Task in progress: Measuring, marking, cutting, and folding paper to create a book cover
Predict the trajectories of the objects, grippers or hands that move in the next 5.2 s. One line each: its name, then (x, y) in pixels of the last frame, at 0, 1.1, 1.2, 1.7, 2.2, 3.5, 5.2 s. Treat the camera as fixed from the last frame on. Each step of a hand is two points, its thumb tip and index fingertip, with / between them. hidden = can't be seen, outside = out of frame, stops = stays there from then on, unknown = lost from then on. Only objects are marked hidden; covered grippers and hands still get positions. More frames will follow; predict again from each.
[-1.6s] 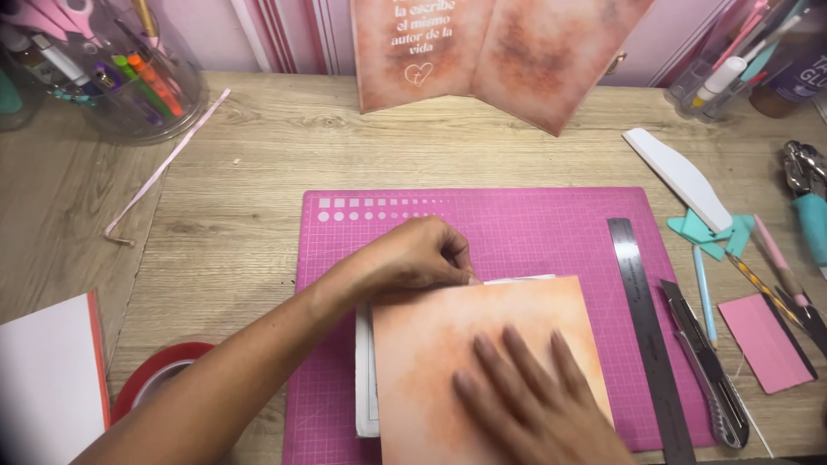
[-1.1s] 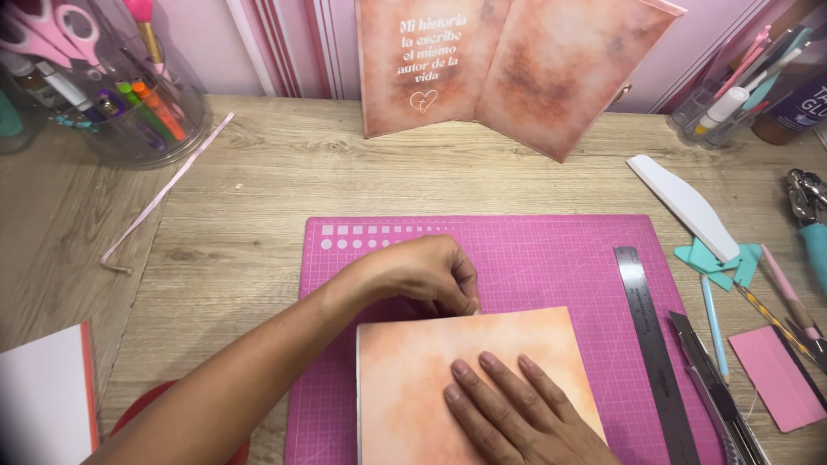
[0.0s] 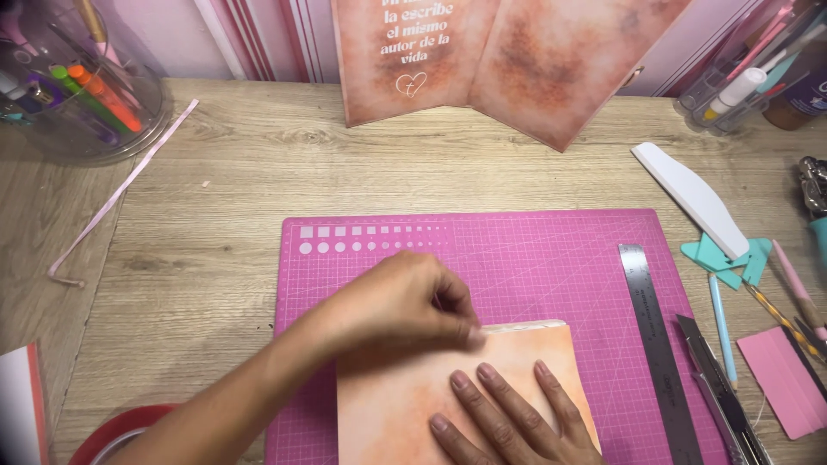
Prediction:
peach patterned sheet with white back: (463, 413) (465, 425) (464, 433) (469, 440) outside (729, 411) (731, 323)
thick coverless Bible: (519, 325) (519, 325) (519, 325) (519, 325) (519, 325) (445, 448) (155, 213)
left hand: (482, 335)/(462, 339) (447, 358)/(474, 330) (451, 359)/(475, 332) (465, 345)/(473, 325) (435, 327)/(435, 268) (366, 453)/(367, 345) unknown
right hand: (455, 452)/(438, 411) outside/(476, 375) (493, 464)/(486, 370) outside/(462, 447) outside (539, 455)/(512, 403) (740, 252)/(759, 273)

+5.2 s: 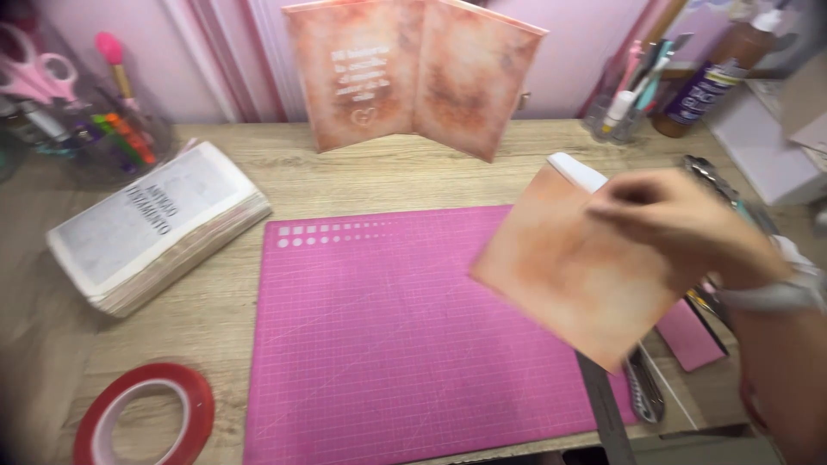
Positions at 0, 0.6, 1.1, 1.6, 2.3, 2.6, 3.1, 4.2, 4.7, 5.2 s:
peach patterned sheet with white back: (588, 258) (419, 337) (442, 306) (462, 280) stops
white sheet with red tape edge: hidden (279, 339) (426, 342) (407, 326) (402, 318) (401, 319) (405, 326) (402, 326) (404, 329) (398, 324)
right hand: (586, 207)/(605, 222) (491, 346)/(470, 345) (468, 329)/(477, 280) (447, 318)/(460, 281) (445, 323)/(462, 281) (443, 321)/(459, 279) (444, 322)/(459, 279) (443, 339)/(447, 288) (441, 341)/(435, 302) (440, 352)/(458, 293)

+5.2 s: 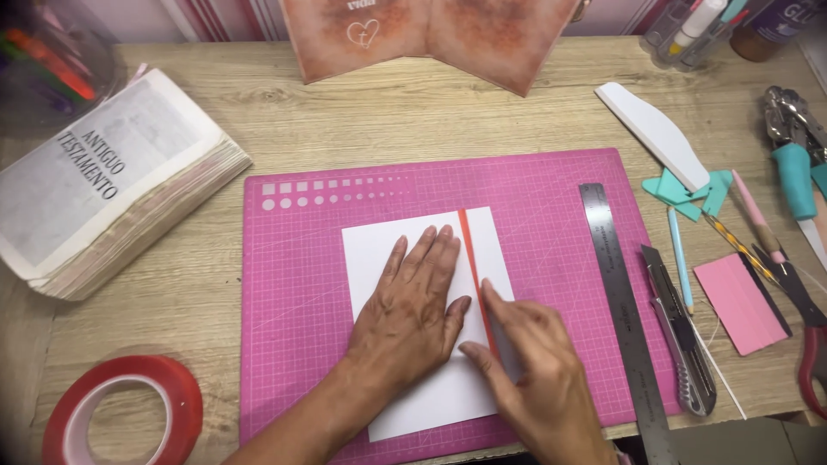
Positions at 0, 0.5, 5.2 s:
left hand: (468, 300)/(460, 241) (438, 298)/(471, 250) (483, 300)/(474, 231)
right hand: (466, 352)/(490, 280) (454, 379)/(480, 300) unknown

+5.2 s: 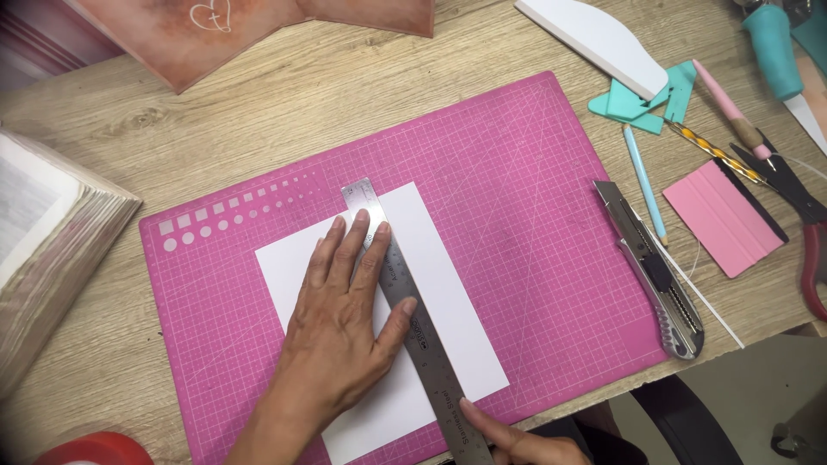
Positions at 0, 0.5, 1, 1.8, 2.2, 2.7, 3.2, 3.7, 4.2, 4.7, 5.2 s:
metal ruler with cork back: (421, 336) (424, 338) (422, 338) (429, 355) stops
yellow scoring stylus: (715, 152) (715, 152) (715, 152) (720, 98) (465, 144) (423, 206) (419, 220) (413, 228) (450, 345) outside outside
left hand: (411, 301)/(386, 224) (432, 345)/(386, 232) (440, 347)/(387, 230) (449, 364)/(392, 229) (447, 362)/(388, 228) (448, 365)/(387, 225) (447, 362)/(388, 227) (447, 363)/(389, 228) (448, 367)/(389, 235) (441, 362)/(389, 238) (449, 373)/(391, 237)

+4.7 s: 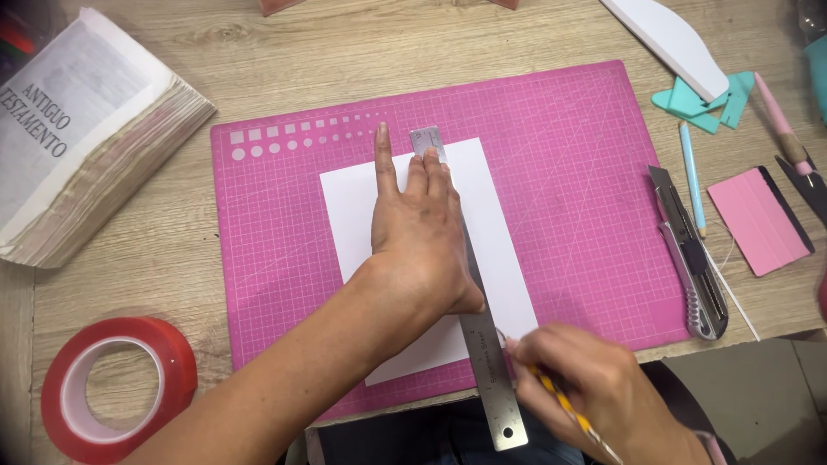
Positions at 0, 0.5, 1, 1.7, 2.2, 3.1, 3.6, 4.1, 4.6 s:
yellow scoring stylus: (561, 398) (596, 360) (493, 166) (492, 181) (560, 424) (661, 256) stops
right hand: (511, 364)/(521, 366) (530, 333)/(541, 340) (460, 160)/(461, 154) (458, 170)/(462, 165) (523, 390)/(525, 390) (553, 310)/(534, 244) (564, 263)/(535, 227) (539, 158)/(474, 154) (577, 326)/(513, 295)

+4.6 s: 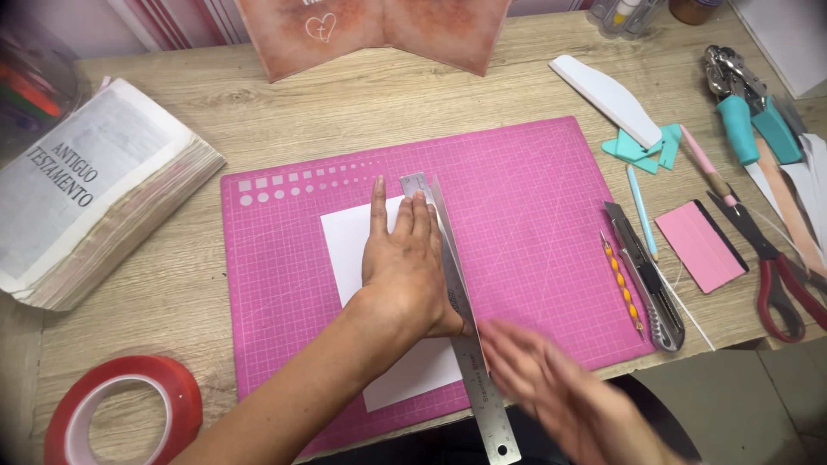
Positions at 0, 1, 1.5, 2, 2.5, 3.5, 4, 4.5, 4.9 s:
peach patterned sheet with white back: (463, 278) (471, 279) (471, 279) (476, 327) (475, 282) (475, 282) (475, 282) (475, 282) (417, 294)
white sheet with red tape edge: (389, 300) (389, 300) (389, 300) (389, 300) (389, 300) (389, 300) (389, 300) (405, 295) (258, 190)
metal ruler with cork back: (461, 320) (460, 324) (458, 325) (447, 324) (452, 325) (536, 279) (588, 251) (581, 256) (588, 253)
pink scraper card with black edge: (702, 245) (693, 248) (548, 310) (428, 191) (533, 363) (697, 240) stops
left hand: (477, 333)/(436, 218) (474, 342)/(434, 220) (474, 342)/(432, 214) (457, 337)/(430, 216) (469, 342)/(430, 215) (416, 278)/(403, 202) (435, 284)/(452, 259) (458, 268)/(458, 275) (277, 121)/(288, 122)
right hand: (550, 345)/(493, 320) (693, 230)/(720, 200) (557, 313)/(578, 279) (427, 227)/(436, 211) (513, 311)/(544, 247) unknown

